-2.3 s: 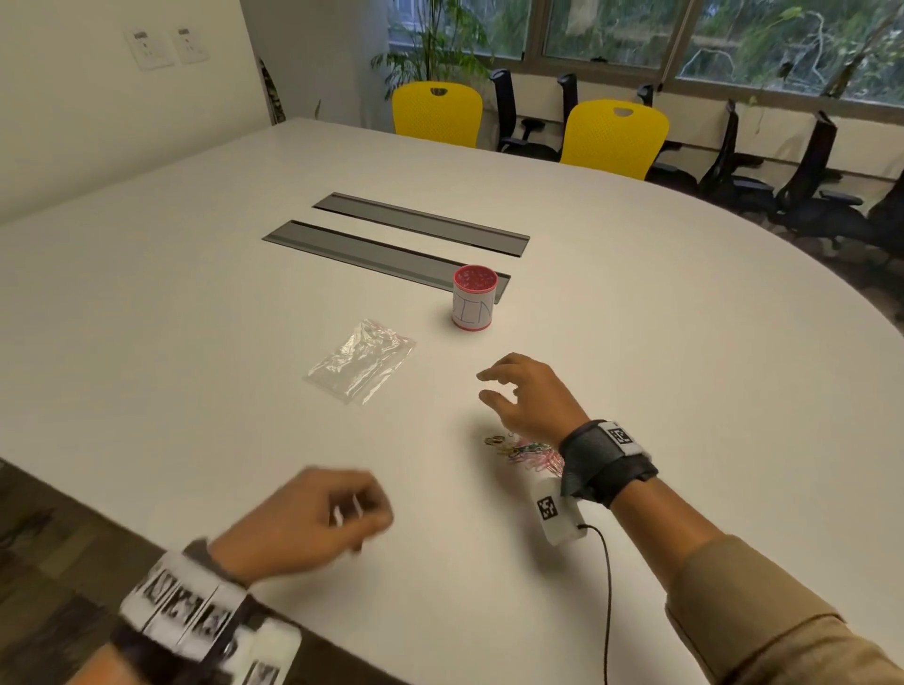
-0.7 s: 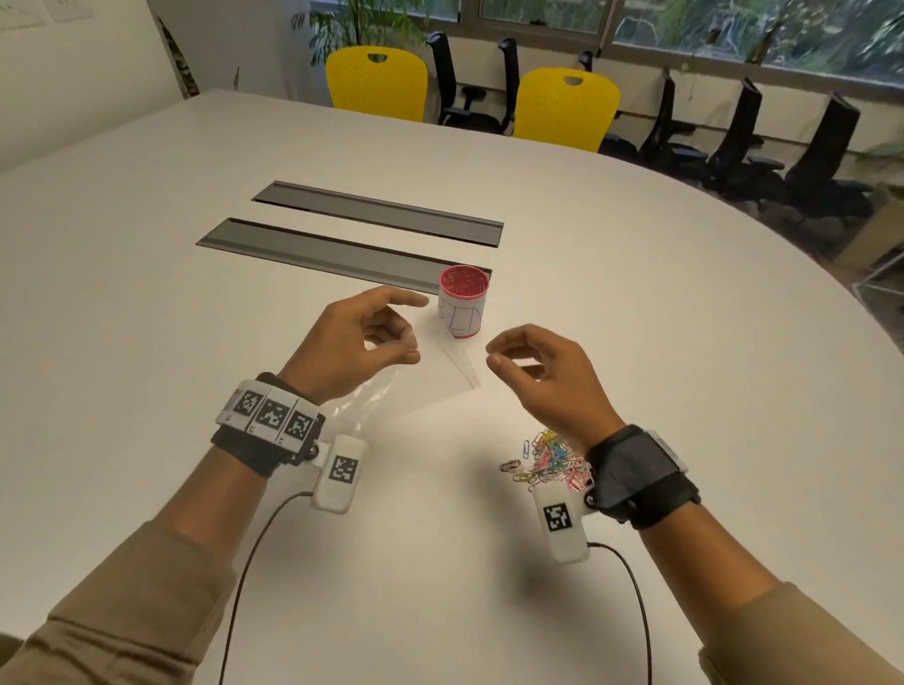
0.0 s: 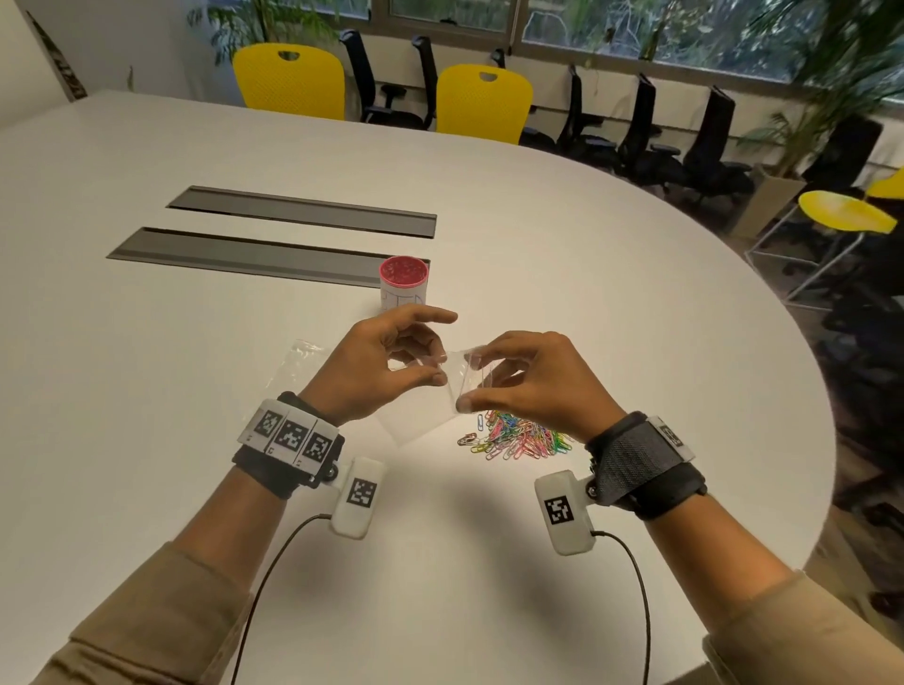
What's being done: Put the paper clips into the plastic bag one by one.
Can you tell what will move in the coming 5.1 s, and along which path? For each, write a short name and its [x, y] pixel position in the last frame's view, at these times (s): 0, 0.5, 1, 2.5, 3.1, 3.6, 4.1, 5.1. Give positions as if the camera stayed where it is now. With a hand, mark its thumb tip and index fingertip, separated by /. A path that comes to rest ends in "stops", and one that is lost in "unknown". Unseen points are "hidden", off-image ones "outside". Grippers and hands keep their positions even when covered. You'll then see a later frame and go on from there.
clear plastic zip bag: [428, 398] [470, 390] [497, 374] [518, 375] [497, 366] [493, 366] [498, 368] [511, 380]
pile of colored paper clips: [517, 436] [517, 436] [517, 436] [517, 436] [517, 424] [510, 430] [541, 431] [541, 431]
small bunch of paper clips: hidden hidden hidden hidden hidden [524, 419] [550, 388] [517, 356]
left hand: [445, 379]/[450, 320] [474, 403]/[473, 356] [487, 381]/[481, 362] [514, 391]/[498, 370] [469, 367]/[480, 359] [478, 358]/[477, 353] [483, 353]/[481, 335] [496, 345]/[502, 352]
right hand: [462, 405]/[471, 365] [484, 404]/[502, 371] [509, 391]/[505, 377] [529, 391]/[525, 374] [531, 450]/[538, 392] [535, 422]/[530, 422] [547, 402]/[543, 390] [536, 349]/[508, 353]

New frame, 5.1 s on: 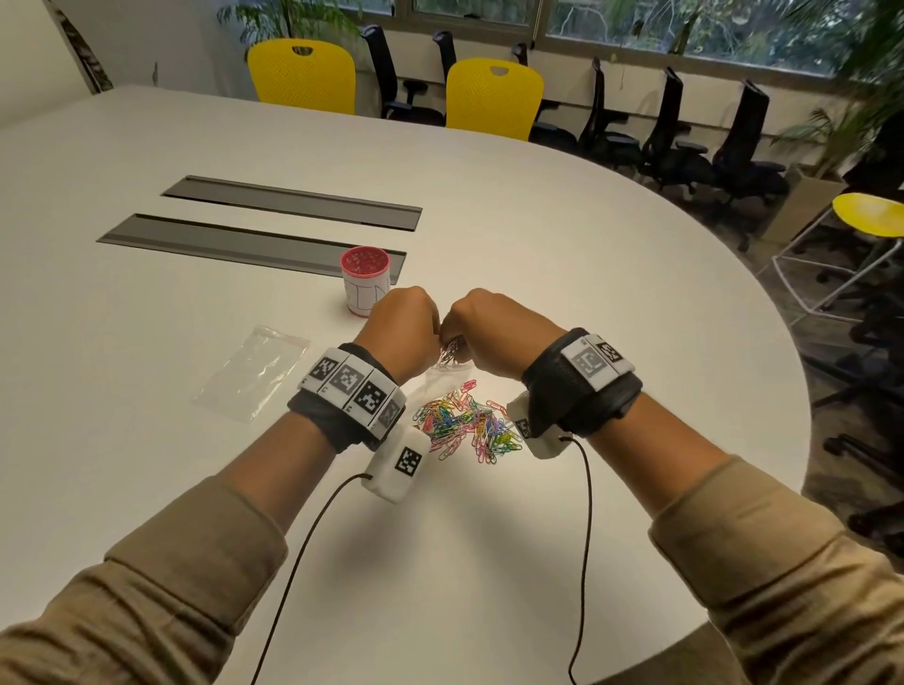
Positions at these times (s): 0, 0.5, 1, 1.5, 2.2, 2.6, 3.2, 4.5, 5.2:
clear plastic zip bag: [446, 373] [432, 377] [420, 344] [411, 351] [424, 355] [435, 357] [432, 368] [400, 347] [418, 358]
pile of colored paper clips: [469, 425] [469, 425] [469, 425] [432, 435] [465, 431] stops
small bunch of paper clips: hidden hidden hidden hidden [497, 368] [465, 290] [449, 325] hidden hidden
left hand: [429, 336]/[437, 343] [426, 328]/[432, 339] [394, 296]/[400, 307] [392, 299]/[389, 313] [401, 309]/[407, 319] [414, 317]/[419, 326] [417, 317]/[420, 325] [384, 301]/[388, 311] [397, 313]/[404, 320]
right hand: [473, 342]/[445, 345] [462, 355]/[438, 335] [470, 335]/[468, 328] [450, 427]/[435, 430] [493, 375]/[488, 365] [477, 299]/[472, 281] [448, 325]/[439, 313] [433, 432]/[423, 413] [471, 416]/[476, 391]

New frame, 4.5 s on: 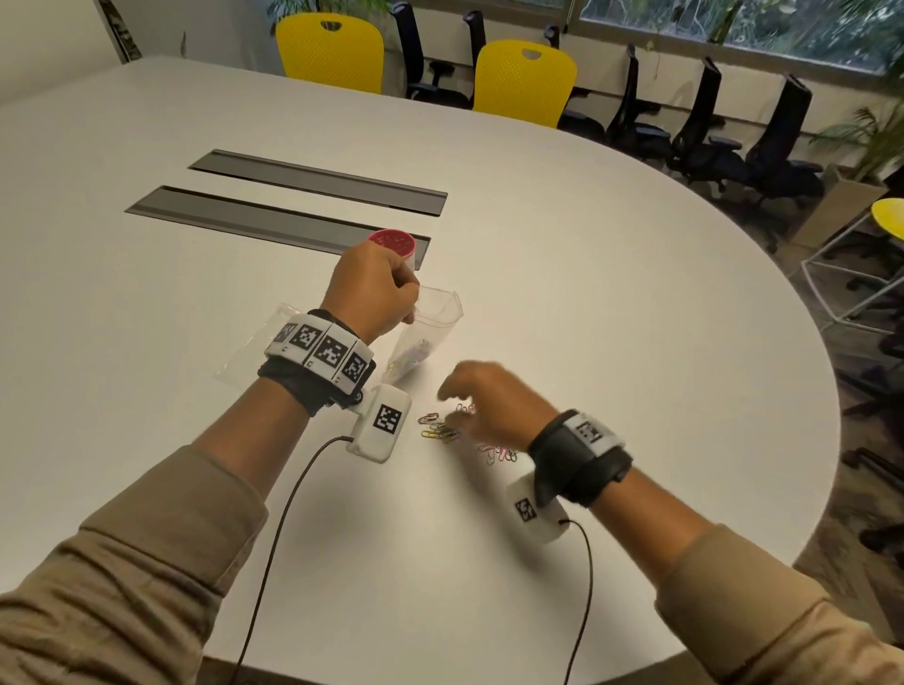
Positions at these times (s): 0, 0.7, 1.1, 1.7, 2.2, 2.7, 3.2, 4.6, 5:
clear plastic zip bag: [424, 333] [442, 346] [450, 349] [455, 350] [458, 352] [451, 361] [448, 361] [437, 353] [440, 354]
pile of colored paper clips: [473, 432] [493, 424] [486, 423] [494, 430] [494, 430] [494, 430] [494, 430] [484, 427] [484, 431]
small bunch of paper clips: hidden hidden hidden [531, 377] [481, 294] [467, 327] hidden hidden hidden
left hand: [410, 286]/[414, 296] [423, 299]/[430, 307] [428, 302]/[435, 310] [435, 306]/[439, 313] [442, 307]/[445, 314] [438, 304]/[441, 310] [434, 303]/[438, 312] [417, 311]/[422, 319] [421, 311]/[428, 318]
right hand: [452, 421]/[442, 401] [490, 407]/[496, 382] [491, 416]/[491, 413] [533, 378]/[531, 373] [489, 294]/[489, 282] [470, 329]/[460, 317] [477, 324]/[459, 313] [483, 452]/[507, 425] [513, 428]/[503, 431]

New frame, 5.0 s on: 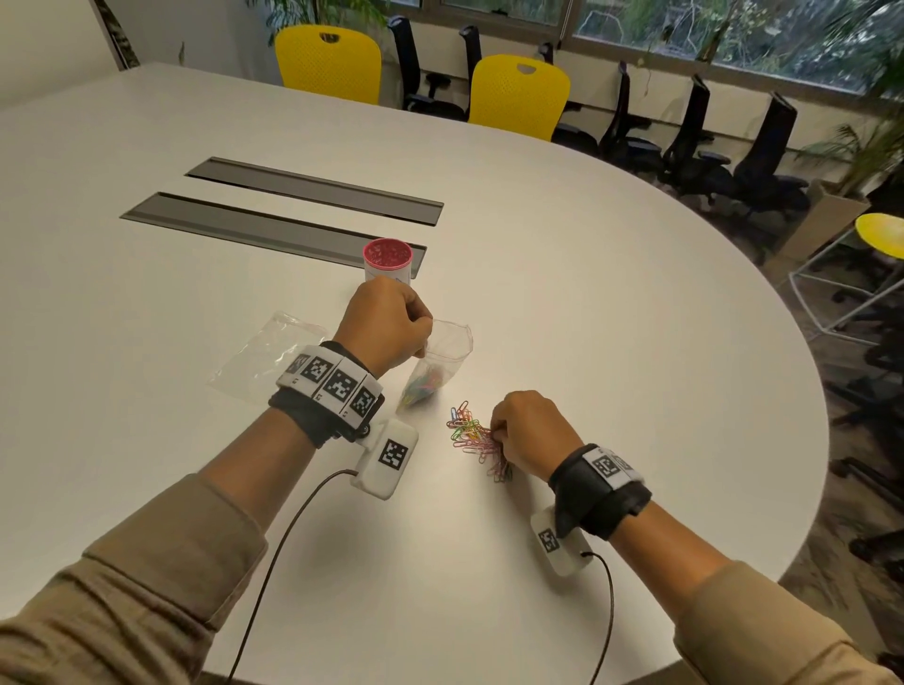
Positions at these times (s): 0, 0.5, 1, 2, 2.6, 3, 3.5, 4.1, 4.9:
pile of colored paper clips: [480, 439] [487, 443] [487, 443] [487, 443] [487, 443] [466, 432] [483, 462] stops
small bunch of paper clips: hidden [527, 416] [527, 327] hidden hidden hidden hidden hidden hidden
small bunch of paper clips: hidden hidden hidden hidden hidden hidden hidden [523, 379] [448, 339]
right hand: [509, 436]/[499, 439] [522, 405]/[516, 404] [521, 308]/[522, 301] [448, 314]/[446, 307] [479, 366]/[484, 358] [473, 455]/[448, 427] [487, 447]/[484, 455] [515, 382]/[515, 373] [446, 336]/[440, 322]

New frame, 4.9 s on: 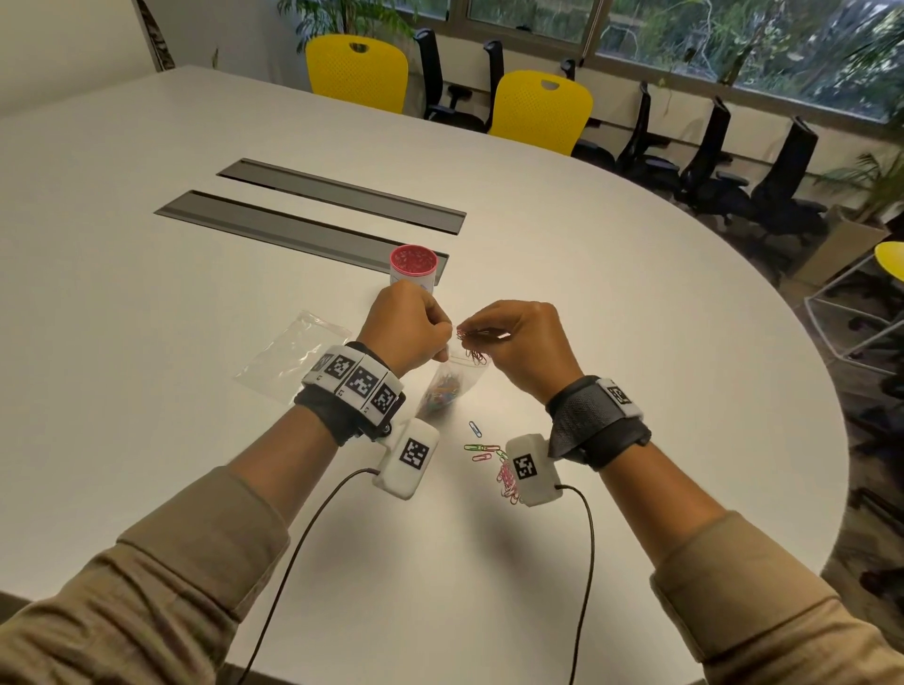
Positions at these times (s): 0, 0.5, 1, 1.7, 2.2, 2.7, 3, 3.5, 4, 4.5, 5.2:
pile of colored paper clips: [501, 469] [501, 469] [501, 469] [522, 475] [510, 470] [504, 484] [506, 489] stops
small bunch of paper clips: hidden hidden hidden hidden hidden hidden hidden [539, 414] [497, 325] [459, 352] hidden
right hand: [471, 343]/[467, 330] [492, 345]/[460, 332] [501, 388]/[494, 382] [542, 495]/[537, 438] [516, 482]/[497, 433] [522, 473]/[509, 479] [528, 472]/[527, 486] [543, 422]/[538, 415] [508, 339]/[505, 323] [467, 359]/[459, 344] [506, 365]/[503, 360]

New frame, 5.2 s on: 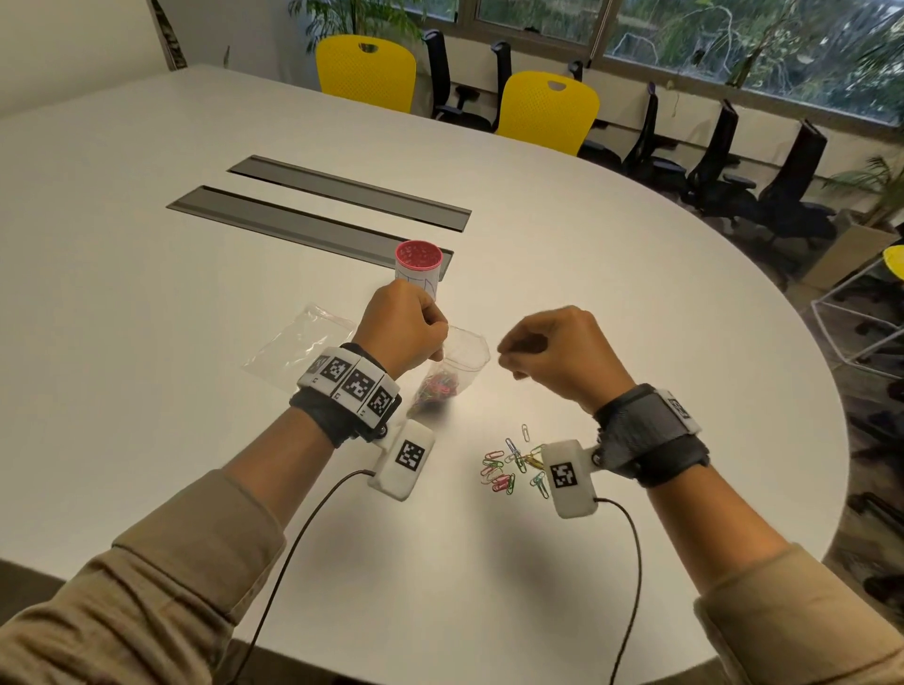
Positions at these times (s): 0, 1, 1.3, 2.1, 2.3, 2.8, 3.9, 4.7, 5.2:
pile of colored paper clips: [511, 469] [503, 464] [501, 468] [497, 478] [497, 478] [497, 478] [497, 478] [483, 474] [505, 472]
small bunch of paper clips: hidden hidden hidden [521, 455] [534, 418] [471, 334] hidden hidden hidden
right hand: [507, 356]/[504, 350] [488, 492]/[485, 435] [496, 476]/[483, 475] [529, 452]/[521, 451] [534, 412]/[532, 404] [471, 328]/[470, 313] [531, 519]/[516, 453] [468, 495]/[455, 469] [515, 491]/[501, 454]

